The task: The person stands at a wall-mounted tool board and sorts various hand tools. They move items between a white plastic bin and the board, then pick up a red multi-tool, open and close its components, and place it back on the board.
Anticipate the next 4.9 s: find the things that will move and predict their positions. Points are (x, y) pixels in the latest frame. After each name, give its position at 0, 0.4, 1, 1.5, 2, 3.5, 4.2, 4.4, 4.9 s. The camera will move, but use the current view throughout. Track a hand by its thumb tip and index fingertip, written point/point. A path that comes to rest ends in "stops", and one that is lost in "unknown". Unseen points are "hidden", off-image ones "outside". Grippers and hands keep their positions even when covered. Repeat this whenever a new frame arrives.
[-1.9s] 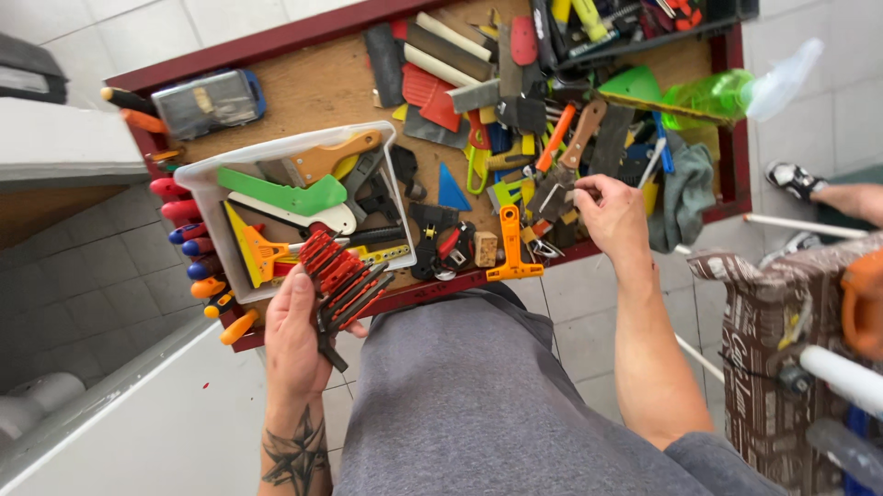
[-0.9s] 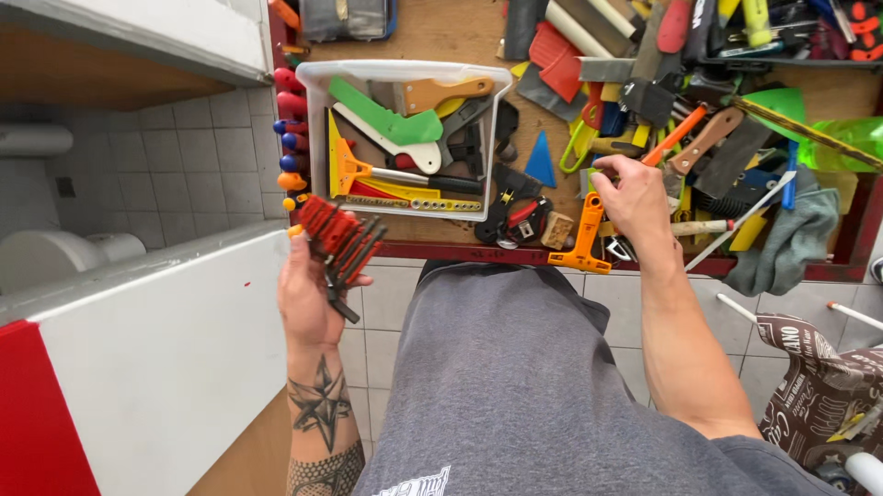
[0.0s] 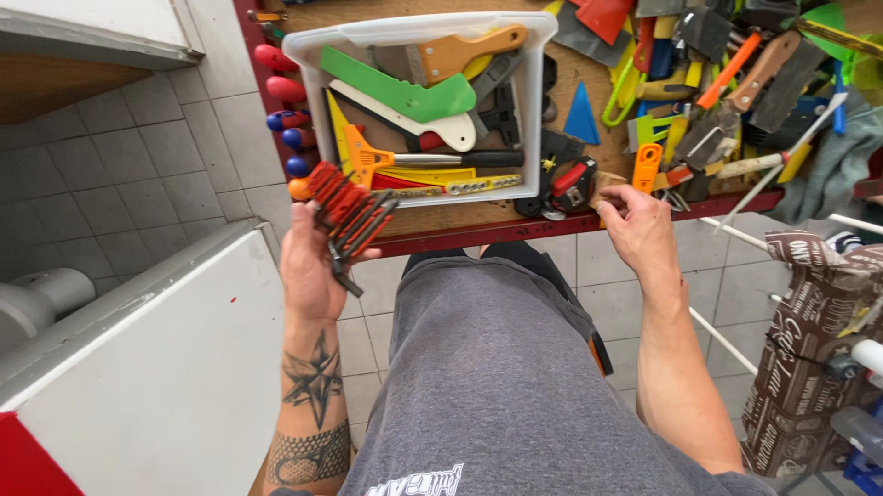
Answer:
red folding hex key set: (346, 216) (368, 210) (378, 199) (383, 199) (378, 210) (374, 237) (366, 234) (361, 224) (357, 217)
left hand: (296, 204)/(339, 189) (327, 195)/(352, 176) (345, 191)/(348, 155) (347, 190)/(351, 149) (324, 218)/(371, 180) (351, 251)/(349, 226) (334, 230)/(343, 202) (307, 201)/(338, 188) (334, 221)/(304, 174)
right hand: (602, 204)/(600, 191) (473, 228)/(463, 215) (391, 232)/(389, 222) (394, 216)/(402, 214) (412, 205)/(403, 208) (391, 232)/(397, 226) stops

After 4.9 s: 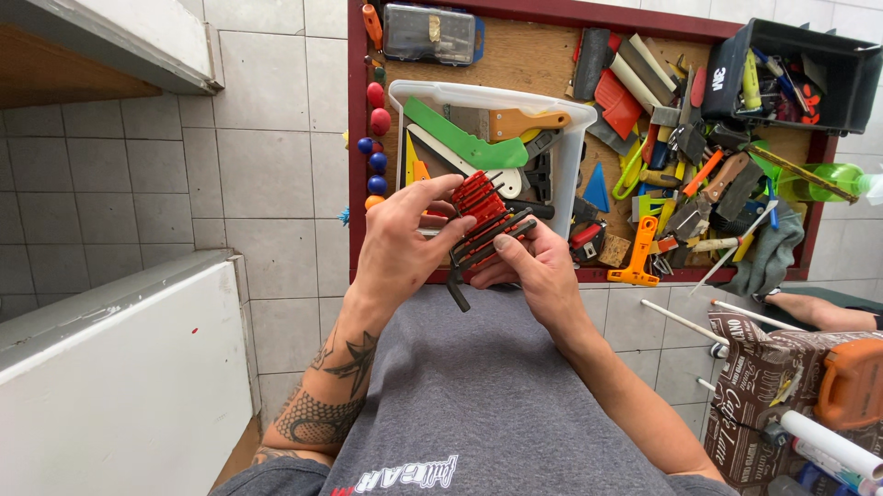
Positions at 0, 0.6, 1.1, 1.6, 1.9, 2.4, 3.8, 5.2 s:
left hand: (474, 218)/(463, 175) (455, 208)/(468, 202) (443, 214)/(449, 212) (476, 235)/(464, 197) (475, 227)/(464, 186) (447, 198)/(468, 188) (462, 200)/(465, 207) (445, 208)/(479, 179)
right hand: (497, 237)/(496, 237) (500, 239)/(498, 236) (495, 250)/(493, 244) (497, 250)/(495, 244) (497, 248)/(495, 242) (498, 250)/(497, 244) (508, 231)/(507, 230) (507, 220)/(496, 227)

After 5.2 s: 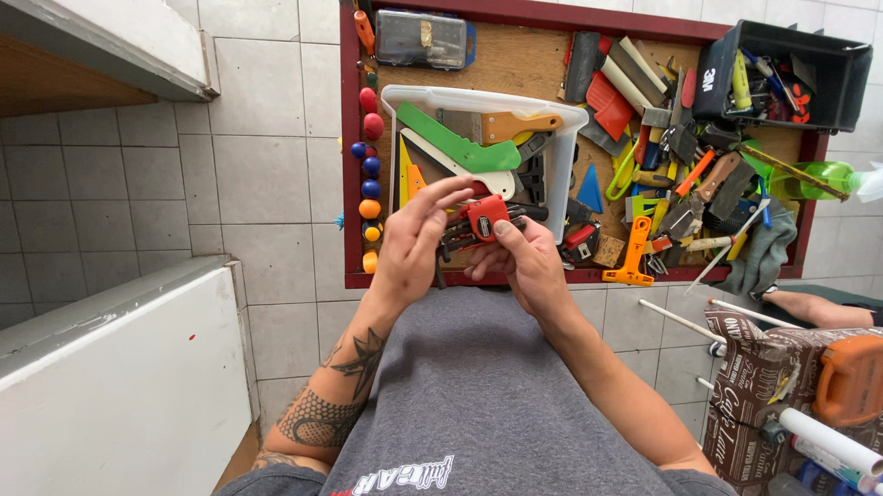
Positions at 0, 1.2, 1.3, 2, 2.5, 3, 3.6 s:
red folding hex key set: (481, 225) (492, 170) (482, 155) (473, 132) stops
left hand: (437, 212)/(470, 183) (381, 299)/(383, 295) (368, 300)/(369, 300) (353, 311)/(355, 314) (374, 308)/(377, 309) (424, 322)/(424, 320) (469, 323)/(460, 324)
right hand: (500, 223)/(489, 230) (501, 172)/(499, 173) (492, 160)/(490, 162) (544, 188)/(539, 188) (641, 287)/(637, 281) (691, 255)/(691, 247) (687, 243)/(690, 228)

